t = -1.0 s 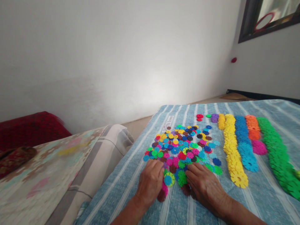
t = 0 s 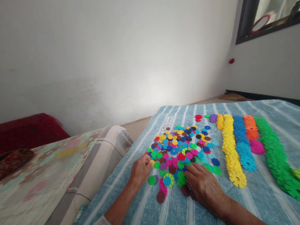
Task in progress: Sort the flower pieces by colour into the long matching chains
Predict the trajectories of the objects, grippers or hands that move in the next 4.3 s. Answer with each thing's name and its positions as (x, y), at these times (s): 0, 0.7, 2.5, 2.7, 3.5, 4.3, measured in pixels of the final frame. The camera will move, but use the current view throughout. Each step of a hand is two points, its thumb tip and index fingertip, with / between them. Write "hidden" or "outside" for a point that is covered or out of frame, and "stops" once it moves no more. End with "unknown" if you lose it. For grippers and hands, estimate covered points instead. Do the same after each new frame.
small yellow flower piece: (152, 162) (174, 141) (173, 134) (173, 134) (173, 134) (181, 127)
left hand: (150, 163)/(151, 164) (172, 140)/(174, 140) (172, 137)/(173, 134) unknown
right hand: (187, 181)/(189, 185) (185, 181)/(187, 183) (180, 183)/(186, 181) (180, 182)/(186, 180) (179, 182)/(186, 179) (175, 182)/(184, 176)

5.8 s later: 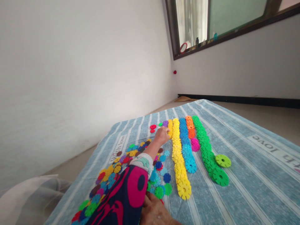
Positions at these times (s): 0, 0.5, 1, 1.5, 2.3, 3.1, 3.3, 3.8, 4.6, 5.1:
large lime-green flower piece: (140, 184) (140, 184) (140, 184) (140, 184) (140, 184) (140, 184) (139, 187) (134, 188) (132, 189) (133, 191)
small green flower piece: hidden hidden hidden hidden (137, 187) (137, 187) (137, 185) (133, 186) (127, 181) (128, 183)
left hand: (167, 136)/(170, 134) (168, 140)/(168, 134) (166, 141)/(167, 137) (144, 168)/(145, 167) (131, 186)/(135, 187) (139, 189)/(139, 184) (136, 190)/(136, 186) (135, 189)/(137, 189) (131, 182)/(130, 176) (133, 184)/(132, 177)

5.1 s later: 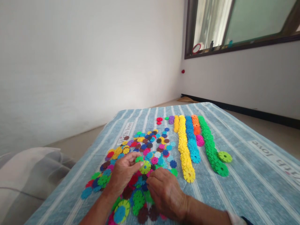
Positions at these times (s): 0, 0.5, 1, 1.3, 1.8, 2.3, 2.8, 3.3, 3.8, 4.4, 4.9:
large lime-green flower piece: (145, 167) (151, 173) (153, 175) (187, 156) (228, 152) (226, 155) stops
small green flower piece: (139, 160) (146, 163) (147, 165) (140, 159) (142, 160) (142, 162) (142, 162) (142, 165) (139, 165) hidden hidden
left hand: (145, 162)/(143, 157) (151, 167)/(148, 160) (152, 167)/(150, 163) (144, 162)/(144, 158) (145, 161)/(145, 159) (144, 162)/(146, 163) (144, 163)/(146, 164) (144, 164)/(147, 163) (142, 164)/(145, 161) (153, 173)/(150, 178) (158, 182)/(158, 186)
right hand: (151, 187)/(150, 192) (154, 173)/(152, 172) (153, 181)/(155, 175) (186, 160)/(187, 154) (225, 154)/(229, 151) (222, 156)/(226, 154) (223, 154)/(226, 149) (177, 175)/(179, 179) (161, 195)/(165, 204) (162, 195)/(165, 202) (167, 184)/(168, 192)

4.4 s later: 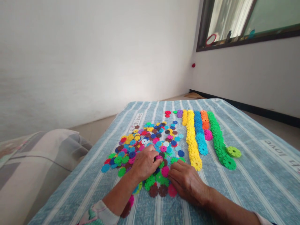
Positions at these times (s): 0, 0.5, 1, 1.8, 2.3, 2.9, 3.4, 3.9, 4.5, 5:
magenta flower piece: (165, 171) (165, 171) (165, 172) (165, 170) (171, 146) (212, 132) (210, 133) stops
magenta flower piece: (159, 159) (160, 162) hidden hidden hidden hidden hidden hidden (166, 170) (166, 170)
left hand: (160, 158)/(157, 162) (166, 165)/(165, 169) (165, 174)/(165, 174) (162, 174)/(162, 173) (171, 147)/(170, 150) (208, 133)/(210, 136) (206, 133)/(207, 135) (188, 128)/(188, 132) (162, 146)/(162, 151) (160, 165)/(160, 170)
right hand: (169, 176)/(171, 183) (174, 167)/(174, 175) (174, 168)/(176, 176) (174, 167)/(175, 176) (168, 174)/(171, 175) (164, 181)/(169, 180) (165, 180)/(168, 178) (167, 174)/(168, 174) (168, 171)/(170, 177) (172, 167)/(169, 173)

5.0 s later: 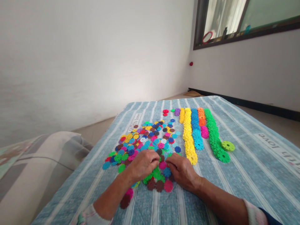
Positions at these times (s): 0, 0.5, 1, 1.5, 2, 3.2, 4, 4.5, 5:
magenta flower piece: (163, 166) (163, 166) (163, 166) (163, 166) (163, 166) (163, 166) (162, 165) (161, 162) (161, 145)
left hand: (157, 161)/(158, 166) (156, 161)/(155, 163) (158, 162)/(158, 161) (157, 163)/(158, 163) (157, 163)/(157, 164) (156, 161)/(157, 162) (161, 167)/(162, 169) (161, 161)/(158, 163) (161, 145)/(160, 145)

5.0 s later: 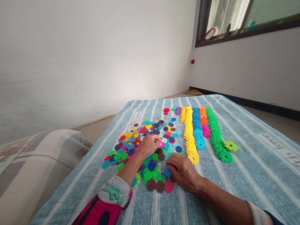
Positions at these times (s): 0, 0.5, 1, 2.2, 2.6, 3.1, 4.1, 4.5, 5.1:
magenta flower piece: (162, 144) (162, 145) (163, 147) (164, 146) (163, 145) (163, 145) (208, 129) stops
left hand: (161, 145)/(160, 145) (162, 147)/(161, 147) (163, 149)/(163, 145) (163, 147)/(163, 149) (163, 146)/(164, 147) (164, 146)/(166, 142) (202, 132)/(204, 134) (206, 133)/(206, 133) (201, 129)/(202, 131)
right hand: (169, 164)/(170, 172) (169, 164)/(169, 172) (169, 164)/(169, 172) (169, 164)/(168, 172) (169, 164)/(169, 172) (169, 164)/(168, 171) (166, 164)/(162, 164) stops

